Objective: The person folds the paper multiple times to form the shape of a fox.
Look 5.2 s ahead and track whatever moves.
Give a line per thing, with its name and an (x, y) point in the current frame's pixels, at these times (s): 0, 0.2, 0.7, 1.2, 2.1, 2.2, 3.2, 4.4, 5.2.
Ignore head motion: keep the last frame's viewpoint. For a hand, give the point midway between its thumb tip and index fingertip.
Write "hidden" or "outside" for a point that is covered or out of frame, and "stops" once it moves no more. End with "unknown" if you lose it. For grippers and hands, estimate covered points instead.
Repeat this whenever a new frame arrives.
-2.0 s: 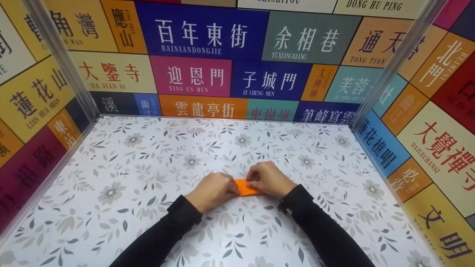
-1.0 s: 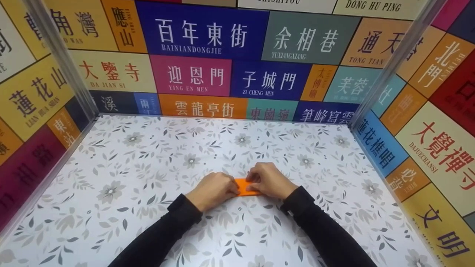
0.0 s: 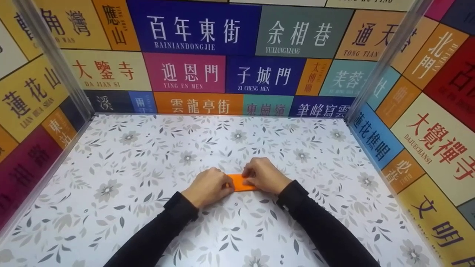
left hand: (238, 185) (239, 183) (240, 184) (241, 185) (229, 187) (227, 187) (229, 183) (239, 186) (240, 186)

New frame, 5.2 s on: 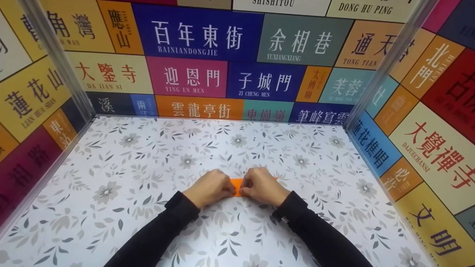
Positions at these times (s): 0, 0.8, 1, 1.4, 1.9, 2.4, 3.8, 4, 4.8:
right hand: (245, 187) (243, 190) (243, 189) (245, 189) (258, 189) (268, 189) (268, 189) (269, 187) (259, 183)

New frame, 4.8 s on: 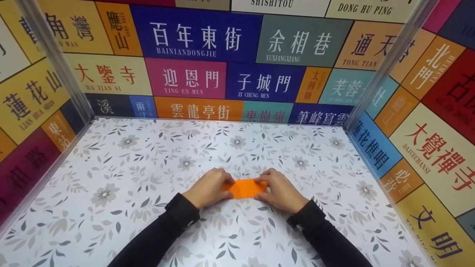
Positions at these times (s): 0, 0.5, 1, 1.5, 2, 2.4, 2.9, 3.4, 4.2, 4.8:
orange folded paper: (241, 188) (241, 189) (242, 190) (242, 190) (243, 190) (242, 189) (237, 171) (237, 161) (240, 166) (239, 171)
left hand: (239, 186) (239, 182) (240, 181) (242, 181) (242, 181) (244, 180) (237, 164) (236, 160) (242, 165) (244, 166)
right hand: (259, 185) (258, 186) (259, 188) (259, 188) (259, 188) (259, 188) (264, 175) (257, 161) (253, 164) (251, 165)

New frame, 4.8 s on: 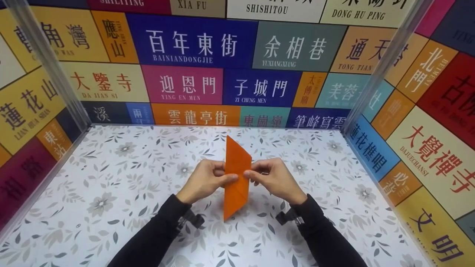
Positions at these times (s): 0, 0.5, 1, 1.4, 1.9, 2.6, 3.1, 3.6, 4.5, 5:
orange folded paper: (237, 177) (237, 180) (239, 181) (238, 178) (236, 174) (229, 165) (229, 165) (230, 169) (231, 182) (232, 191)
left hand: (242, 172) (244, 178) (245, 179) (245, 176) (238, 173) (233, 159) (233, 163) (234, 166) (240, 176) (237, 183)
right hand: (249, 171) (253, 165) (255, 163) (254, 163) (247, 175) (241, 188) (244, 181) (247, 173) (255, 158) (258, 166)

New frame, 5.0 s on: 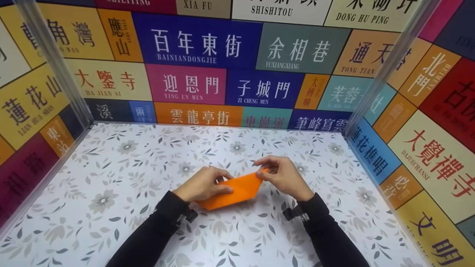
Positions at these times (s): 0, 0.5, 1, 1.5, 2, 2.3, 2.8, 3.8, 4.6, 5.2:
left hand: (239, 183) (234, 187) (231, 184) (234, 185) (237, 203) stops
right hand: (260, 166) (265, 179) (266, 186) (264, 185) (263, 184) (265, 184) (267, 184) (262, 182) (256, 190) (249, 198)

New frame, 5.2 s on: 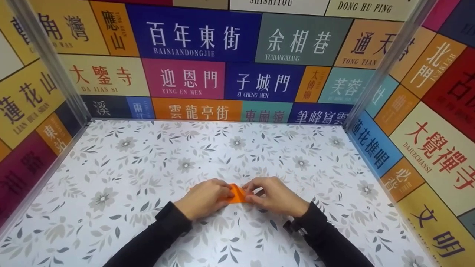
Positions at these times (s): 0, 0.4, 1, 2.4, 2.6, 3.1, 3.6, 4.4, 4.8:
right hand: (250, 194) (248, 199) (245, 204) stops

